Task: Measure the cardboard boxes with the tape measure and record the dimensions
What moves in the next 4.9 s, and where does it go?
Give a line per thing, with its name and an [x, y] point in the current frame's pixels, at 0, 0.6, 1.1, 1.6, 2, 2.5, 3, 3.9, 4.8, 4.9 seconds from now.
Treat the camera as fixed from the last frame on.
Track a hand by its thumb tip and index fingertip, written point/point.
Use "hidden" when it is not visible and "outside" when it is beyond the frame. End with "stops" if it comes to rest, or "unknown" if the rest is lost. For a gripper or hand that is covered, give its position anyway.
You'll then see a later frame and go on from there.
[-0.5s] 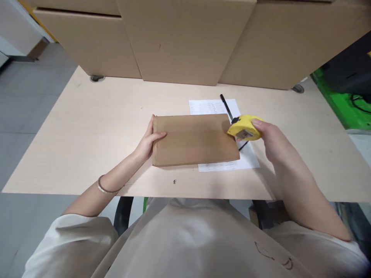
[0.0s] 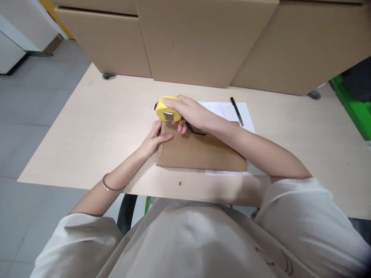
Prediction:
small brown cardboard box: [203, 144] [202, 147] [200, 145] [201, 144] [201, 148] [202, 146] [201, 147] [197, 153] [198, 157] [198, 157]
yellow tape measure: [168, 110] [198, 114] [256, 122] [255, 116] [183, 127] [178, 134] [192, 154] stops
black pen: [237, 111] [237, 111] [237, 111] [237, 111] [237, 111] [237, 111] [237, 111] [237, 111] [268, 95] [264, 97]
right hand: [154, 97]/[168, 111] [189, 111]/[200, 114] [257, 116]/[249, 124] [248, 110]/[247, 118] [178, 137]/[180, 121] [176, 149]/[171, 126] [241, 135]/[233, 121] [243, 150]/[231, 143] [226, 123]/[237, 127] [225, 125]/[238, 128]

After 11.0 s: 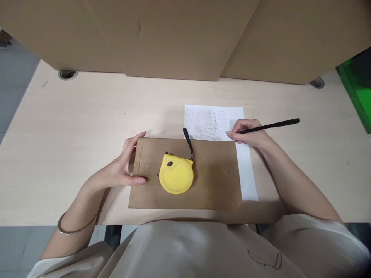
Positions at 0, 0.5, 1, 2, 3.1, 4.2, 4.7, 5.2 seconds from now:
small brown cardboard box: [186, 173] [186, 173] [186, 173] [188, 169] [169, 164] [181, 156] [185, 154] [184, 154]
yellow tape measure: [176, 174] [176, 174] [176, 174] [176, 174] [299, 147] [161, 82] [181, 84] [211, 85]
black pen: [265, 127] [266, 126] [266, 125] [231, 161] stops
left hand: [145, 184]/[145, 132] [145, 182]/[145, 132] [145, 182]/[145, 133] [137, 146]/[148, 130] [55, 160]/[92, 115] unknown
right hand: [219, 136]/[237, 136] [220, 135]/[237, 135] [219, 135]/[238, 135] [187, 158]/[188, 134] [301, 139]/[243, 130] [144, 42]/[161, 82] [166, 54]/[182, 86] [195, 50]/[203, 78]

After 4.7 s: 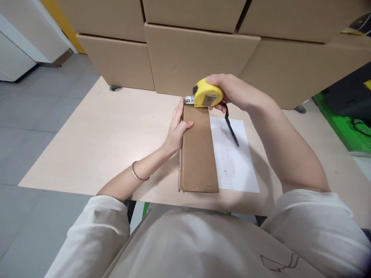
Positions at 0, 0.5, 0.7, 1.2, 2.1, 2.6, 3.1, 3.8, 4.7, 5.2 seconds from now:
small brown cardboard box: [198, 148] [198, 149] [197, 148] [197, 148] [195, 153] [195, 157] stops
yellow tape measure: [208, 93] [223, 96] [223, 96] [192, 91] [239, 97] [183, 116] [206, 119] [233, 125] [187, 117] [212, 131]
left hand: [191, 123]/[184, 94] [188, 124]/[184, 97] [188, 124]/[184, 97] [193, 121]/[188, 93] [179, 131]/[183, 115] unknown
right hand: [199, 79]/[205, 96] [215, 79]/[217, 94] [217, 77]/[218, 96] [182, 73]/[193, 89] [242, 77]/[230, 94] [174, 98]/[183, 115] [199, 105]/[207, 118] [233, 111]/[231, 126] [176, 101]/[190, 116] unknown

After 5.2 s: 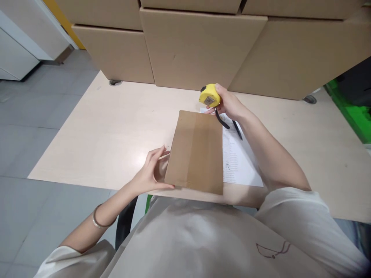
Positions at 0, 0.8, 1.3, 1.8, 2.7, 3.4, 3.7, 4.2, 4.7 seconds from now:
yellow tape measure: [211, 123] [257, 146] [217, 134] [180, 121] [252, 129] [249, 132] [192, 143] [183, 159] [183, 159]
black pen: [237, 129] [237, 129] [237, 129] [237, 129] [237, 129] [237, 129] [237, 129] [237, 129] [243, 108]
left hand: [171, 191]/[163, 149] [174, 133]/[173, 122] [174, 139]/[174, 127] unknown

